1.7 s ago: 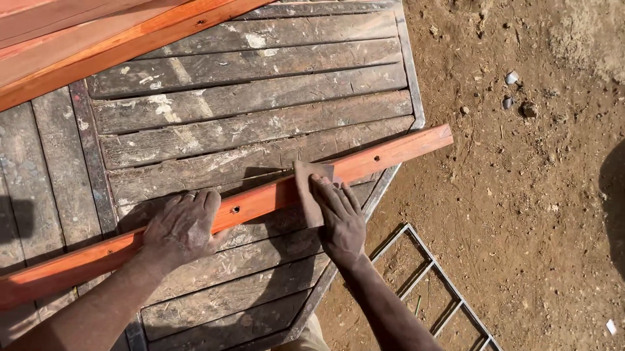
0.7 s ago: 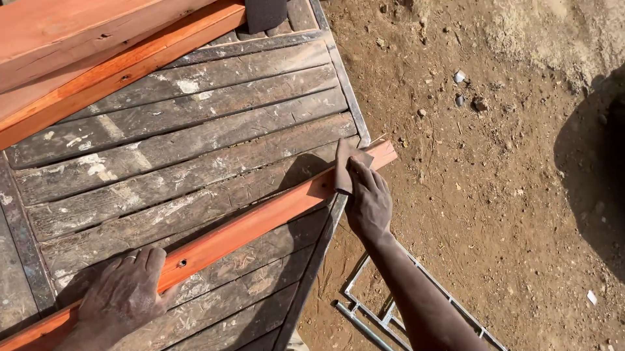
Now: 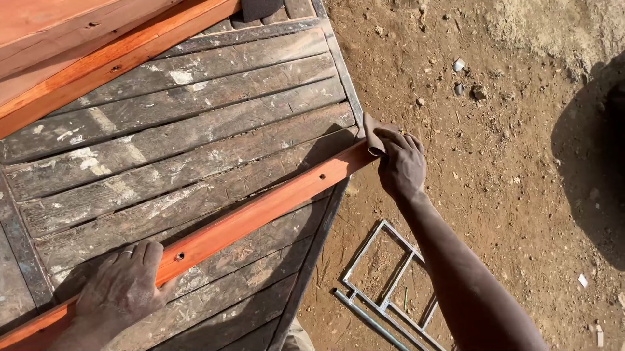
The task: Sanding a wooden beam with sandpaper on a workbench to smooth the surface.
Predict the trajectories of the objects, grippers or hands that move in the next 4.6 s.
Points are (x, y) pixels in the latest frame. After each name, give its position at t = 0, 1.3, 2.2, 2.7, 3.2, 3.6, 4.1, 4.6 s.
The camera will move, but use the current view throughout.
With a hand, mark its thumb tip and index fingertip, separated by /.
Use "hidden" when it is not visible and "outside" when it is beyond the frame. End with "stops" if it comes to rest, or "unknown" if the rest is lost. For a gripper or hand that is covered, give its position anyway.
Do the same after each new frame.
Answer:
long narrow orange wooden beam: (44, 327) (49, 331) (40, 328) (24, 347) (64, 306) (74, 300) (58, 301) (55, 312)
brown sandpaper sheet: (379, 136) (360, 169) (349, 160) (185, 248) (212, 263) outside (186, 246) (229, 230)
left hand: (178, 288)/(156, 261) (184, 283)/(160, 243) (172, 283)/(153, 261) (173, 282)/(157, 241) (237, 274)/(230, 252) outside/(6, 332) (205, 264)/(189, 239) (252, 236)/(243, 224)
right hand: (376, 159)/(371, 139) (341, 203)/(337, 176) (335, 186)/(336, 172) (206, 280)/(183, 250) (259, 159)/(278, 164) (257, 155)/(279, 168) (251, 164)/(275, 169) (264, 156)/(283, 169)

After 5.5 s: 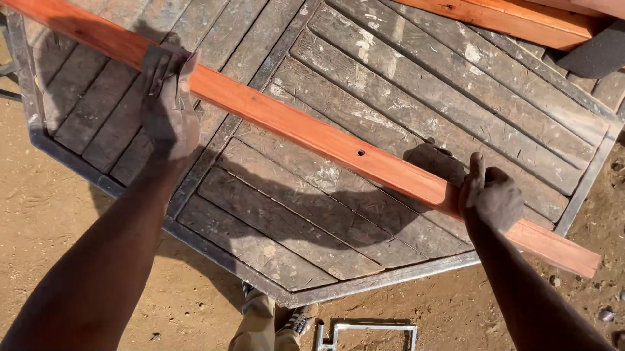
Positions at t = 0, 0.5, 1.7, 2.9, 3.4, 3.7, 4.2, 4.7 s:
long narrow orange wooden beam: (254, 105) (261, 108) (240, 91) (256, 103) (250, 106) (247, 104) (242, 103) (198, 82)
brown sandpaper sheet: (172, 70) (126, 44) outside (53, 19) (33, 5) (70, 10) (75, 9) (194, 68)
left hand: (199, 89)/(192, 66) (160, 52)/(149, 37) outside (37, 41)/(52, 21) (32, 21)/(53, 6) (74, 26)/(71, 3) (77, 16)/(95, 10) (184, 68)/(185, 76)
right hand: (476, 161)/(477, 189) (476, 155)/(495, 193) (237, 113)/(256, 85) (252, 119)/(276, 111) (255, 119)/(277, 113) (251, 119)/(272, 111) (247, 118)/(271, 113) (197, 81)/(224, 48)

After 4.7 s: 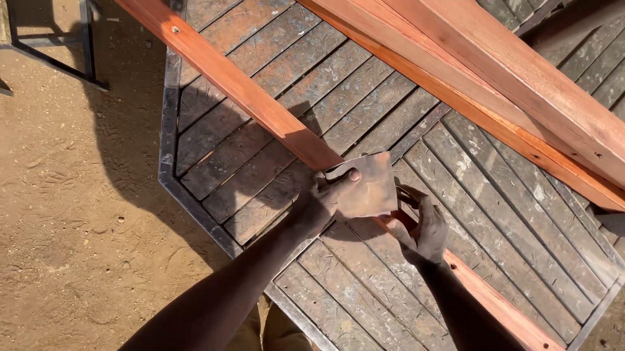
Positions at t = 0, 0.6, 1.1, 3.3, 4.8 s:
long narrow orange wooden beam: (383, 214) (356, 179) (329, 162) (362, 206) (400, 216)
brown sandpaper sheet: (363, 185) (472, 306) (357, 196) outside (355, 178)
left hand: (360, 187)/(346, 183) (367, 221)/(350, 211) (311, 165)/(312, 134) (341, 209)/(342, 177) (200, 43)/(175, 46)
right hand: (386, 217)/(403, 186) (466, 309)/(460, 294) (352, 219)/(365, 182) outside (322, 171)/(345, 153)

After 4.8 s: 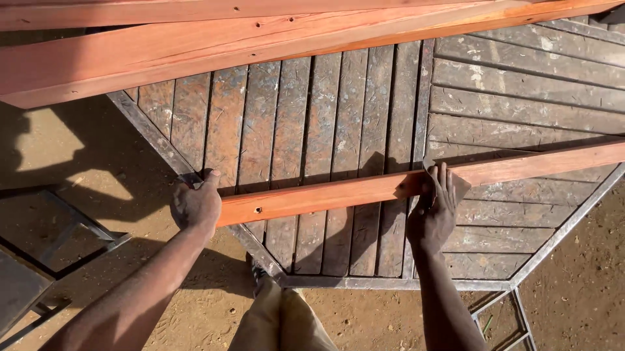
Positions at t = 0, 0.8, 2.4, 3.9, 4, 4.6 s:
long narrow orange wooden beam: (488, 171) (430, 180) (437, 167) (441, 139) (426, 142) (431, 134)
brown sandpaper sheet: (444, 180) (283, 219) (202, 208) (205, 191) (321, 170) (390, 176)
left hand: (224, 170)/(203, 185) (192, 229)/(194, 187) (199, 182)/(224, 178) (221, 197)/(217, 166) (227, 211)/(213, 177) (225, 210)/(213, 173)
right hand: (409, 191)/(420, 167) (282, 225)/(274, 201) (176, 225)/(186, 195) (198, 214)/(200, 186) (302, 195)/(308, 161) (365, 192)/(366, 170)

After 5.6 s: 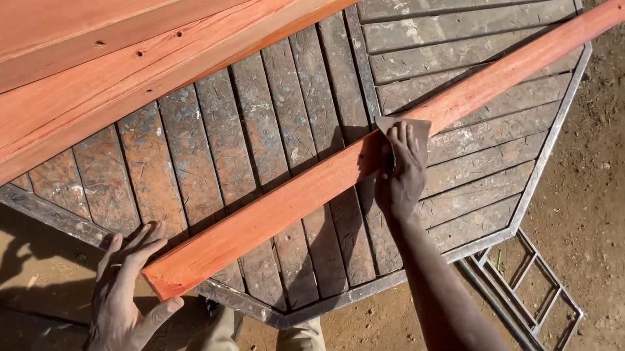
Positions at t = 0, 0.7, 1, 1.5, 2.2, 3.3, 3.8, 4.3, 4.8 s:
long narrow orange wooden beam: (437, 112) (461, 98) (448, 103) (428, 114) (456, 100) (435, 123) (438, 125) (389, 175) (377, 161)
brown sandpaper sheet: (403, 138) (478, 87) (409, 123) (411, 140) (530, 51) (295, 203) (273, 318) (435, 232) (530, 84)
left hand: (195, 291)/(176, 233) (317, 209)/(303, 145) (316, 206)/(302, 143) (310, 209)/(299, 148) (317, 212)/(302, 152) (195, 172)/(223, 148) (257, 251)/(240, 209) (206, 290)/(179, 240) (362, 190)/(333, 129)
right hand: (390, 150)/(393, 128) (471, 106)/(470, 82) (411, 134)/(412, 108) (425, 155)/(408, 129) (512, 84)/(501, 53) (279, 246)/(282, 198) (281, 306)/(276, 321) (423, 235)/(436, 204) (508, 101)/(515, 82)

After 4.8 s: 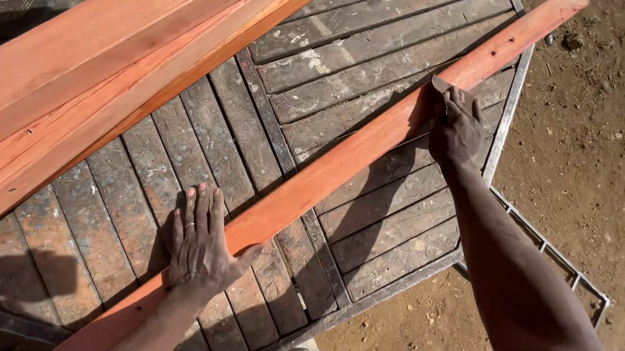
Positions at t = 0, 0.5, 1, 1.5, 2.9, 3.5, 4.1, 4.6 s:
long narrow orange wooden beam: (249, 229) (284, 205) (288, 190) (291, 202) (471, 60) (511, 20) (460, 63) (435, 87)
brown sandpaper sheet: (451, 99) (467, 77) (358, 141) (339, 164) (542, 9) (512, 43) outside outside
left hand: (266, 245)/(222, 191) (269, 249)/(246, 189) (262, 249)/(241, 189) (265, 247)/(244, 187) (421, 135)/(404, 70) (403, 104)/(392, 76) (364, 126)/(370, 104) (351, 138)/(357, 120)
right hand: (431, 121)/(436, 98) (430, 113)/(436, 81) (364, 158)/(359, 134) (342, 185)/(335, 153) (535, 37)/(532, 7) (528, 53)/(503, 38) outside outside

